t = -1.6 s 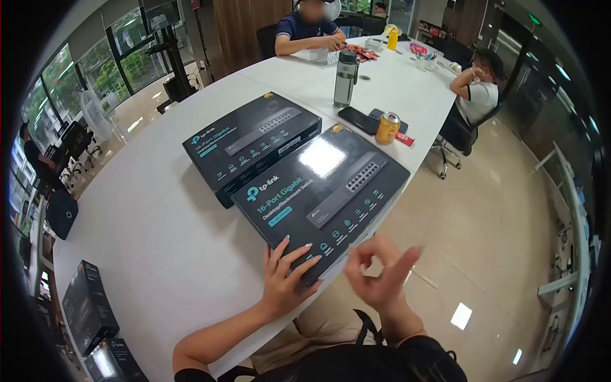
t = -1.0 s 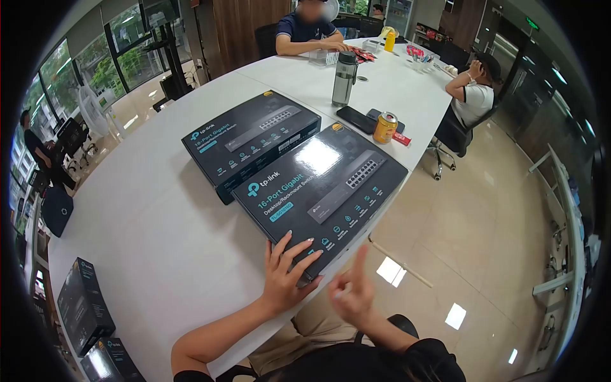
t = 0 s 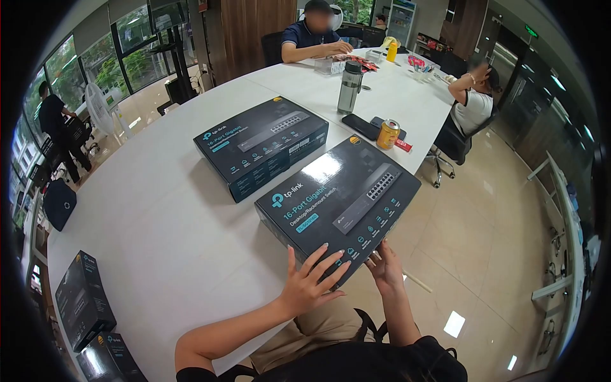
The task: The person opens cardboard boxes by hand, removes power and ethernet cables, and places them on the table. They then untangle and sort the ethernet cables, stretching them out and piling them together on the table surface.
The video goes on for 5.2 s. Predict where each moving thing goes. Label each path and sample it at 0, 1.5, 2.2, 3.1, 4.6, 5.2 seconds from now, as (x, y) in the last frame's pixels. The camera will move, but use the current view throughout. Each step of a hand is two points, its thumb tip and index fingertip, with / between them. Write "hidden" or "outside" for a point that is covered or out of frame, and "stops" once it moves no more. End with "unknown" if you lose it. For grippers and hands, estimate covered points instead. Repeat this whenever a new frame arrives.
black TP-Link cardboard box: (339, 205) (325, 208) (327, 200) (309, 214) stops
coiled black power cable: hidden (307, 228) (307, 228) (308, 221) (144, 275) (132, 283)
coiled black power cable: hidden (321, 201) (321, 201) (337, 204) (133, 263) (171, 241)
left hand: (344, 293)/(347, 264) (345, 293)/(357, 272) (295, 239)/(270, 204) (262, 211)/(226, 179) (144, 286)/(136, 272) (123, 285)/(116, 285)
right hand: (384, 239)/(376, 240) (357, 152)/(393, 109) (319, 211)/(346, 150) (323, 223)/(325, 197) (137, 268)/(131, 240) (167, 282)/(162, 234)

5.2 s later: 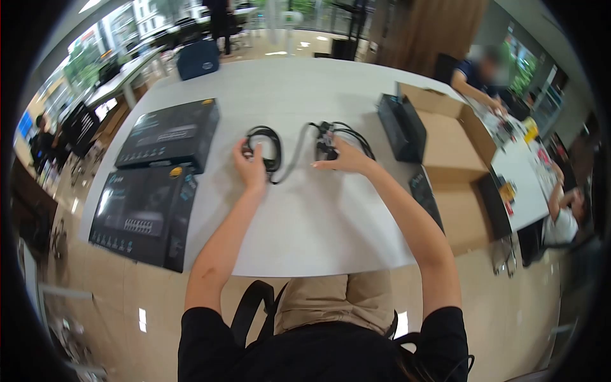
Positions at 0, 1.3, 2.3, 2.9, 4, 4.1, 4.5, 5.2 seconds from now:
black TP-Link cardboard box: (458, 186) (473, 210) (487, 204) (484, 206) (457, 216) stops
black TP-Link cardboard box: (398, 127) (398, 127) (398, 127) (398, 127) (440, 134) (438, 133) (440, 127) (441, 123)
left hand: (257, 144)/(247, 140) (314, 170)/(316, 156) (445, 194)/(472, 157) (432, 200)/(473, 193) (415, 155)/(425, 129) (415, 154)/(423, 129) (420, 133)/(422, 113) (407, 140)/(417, 93)
right hand: (316, 167)/(330, 135) (451, 203)/(460, 186) (524, 186)/(548, 169) (525, 221)/(536, 212) (501, 279)/(507, 271) (505, 274)/(510, 266) (507, 173)/(514, 156) (450, 137)/(446, 109)

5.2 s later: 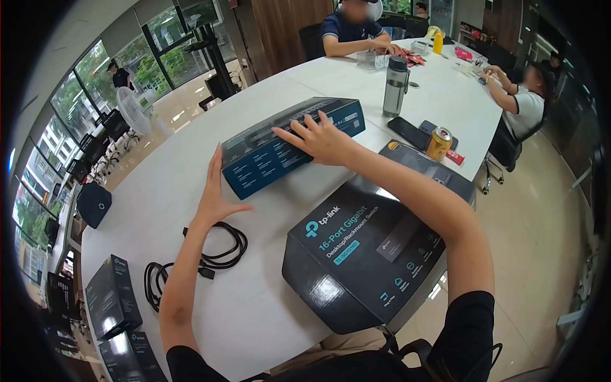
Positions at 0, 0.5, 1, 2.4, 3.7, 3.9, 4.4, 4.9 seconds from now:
black TP-Link cardboard box: (291, 141) (295, 152) (289, 157) (282, 153) stops
bundle of white ethernet cables: hidden hidden (267, 151) (274, 153) (270, 103) (230, 83) (146, 270) (183, 304)
left hand: (253, 206)/(223, 147) (254, 202)/(238, 166) (259, 212)/(227, 171) (246, 218)/(236, 183) (243, 214)/(229, 184) (245, 210)/(229, 181) (121, 306)/(129, 279) (199, 345)/(174, 330)
right hand: (312, 150)/(277, 129) (333, 173)/(288, 145) (310, 108)/(301, 87) (290, 167)/(270, 137) (283, 96)/(273, 76) (244, 66)/(238, 37) (130, 259)/(108, 242) (165, 280)/(135, 250)

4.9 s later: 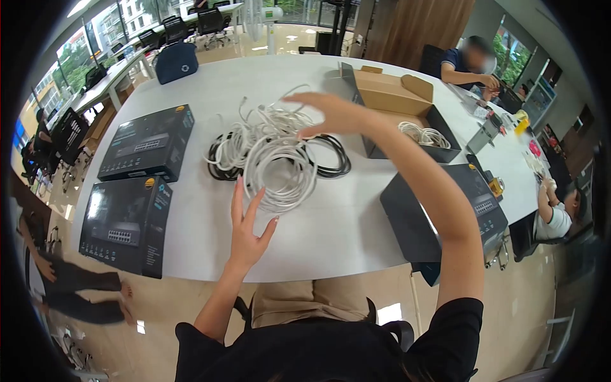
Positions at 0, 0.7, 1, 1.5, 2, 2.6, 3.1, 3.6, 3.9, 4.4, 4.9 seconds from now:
black TP-Link cardboard box: (434, 218) (434, 218) (434, 218) (434, 218) (434, 218) (434, 218) (450, 219) (453, 210) (451, 200) (441, 187) (438, 185)
small white ethernet cable coil: (423, 136) (407, 135) (416, 123) (313, 104) (301, 122) stops
left hand: (273, 219)/(263, 190) (257, 216)/(257, 197) (256, 217)/(257, 199) (255, 217)/(256, 199) (251, 215)/(245, 195) (269, 248)/(273, 221) (321, 356)/(386, 294) (329, 381)/(387, 357) (362, 267)/(369, 229) (355, 251)/(358, 224) (359, 256)/(364, 236)
right hand: (302, 139)/(286, 99) (414, 148)/(428, 134) (422, 119)/(435, 110) (328, 97)/(336, 78) (263, 166)/(265, 125) (506, 222)/(520, 213) (500, 255)/(497, 246) (532, 197)/(533, 183) (492, 134)/(519, 127) (396, 145)/(406, 112) (391, 135)/(400, 105)

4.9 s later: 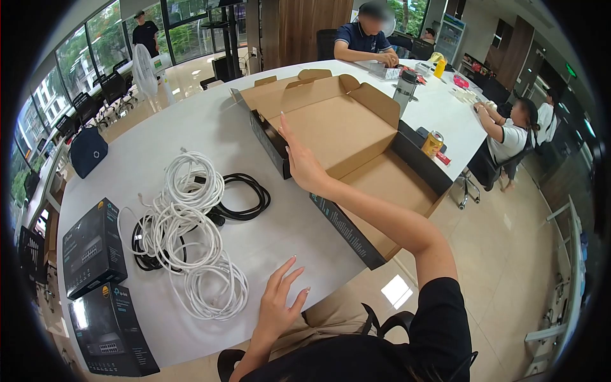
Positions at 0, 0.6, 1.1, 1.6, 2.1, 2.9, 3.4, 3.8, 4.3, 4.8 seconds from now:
black TP-Link cardboard box: (110, 331) (110, 331) (110, 331) (110, 331) (110, 331) (110, 331) (140, 336) (142, 342) (153, 342) (158, 338)
bundle of white ethernet cables: (189, 246) (189, 246) (189, 246) (218, 232) stops
left hand: (307, 290)/(302, 270) (309, 293)/(311, 279) (205, 302)/(174, 289) (273, 290)/(225, 261) (160, 335)/(132, 337) outside outside unknown
right hand: (290, 151)/(287, 116) (346, 248)/(341, 230) (322, 262)/(316, 247) (283, 284)/(293, 234) (286, 299)/(263, 288) (193, 379)/(155, 368) (193, 378)/(164, 360) (192, 371)/(159, 370) outside outside

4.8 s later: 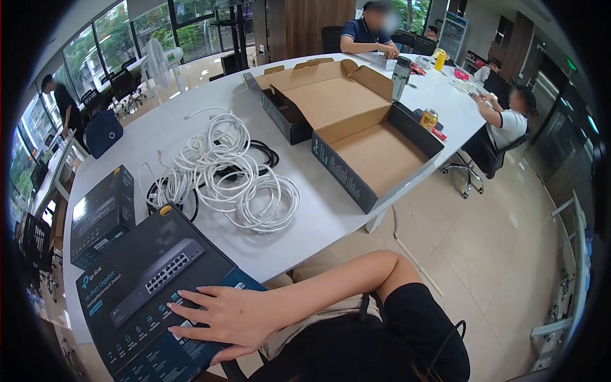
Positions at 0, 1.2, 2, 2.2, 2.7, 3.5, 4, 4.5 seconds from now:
black TP-Link cardboard box: (162, 291) (154, 279) (149, 276) (151, 277) (141, 288) (129, 268) (116, 260) (115, 317)
coiled gray ethernet cables: hidden (143, 277) (144, 282) (146, 285) (113, 148) (217, 146) (223, 145) (198, 150)
left hand: (134, 361)/(122, 364) (147, 361)/(146, 361) (160, 342)/(151, 353) (157, 343)/(150, 354) (143, 354)/(144, 350) (131, 329)/(128, 314) (131, 318)/(128, 302) (136, 378)/(135, 372)
right hand: (223, 357)/(174, 321) (106, 151)/(93, 132) (148, 282)/(144, 284) (147, 283)/(146, 283) (134, 138)/(124, 130) (225, 160)/(213, 139) (214, 149)/(194, 132) (132, 214)/(118, 197)

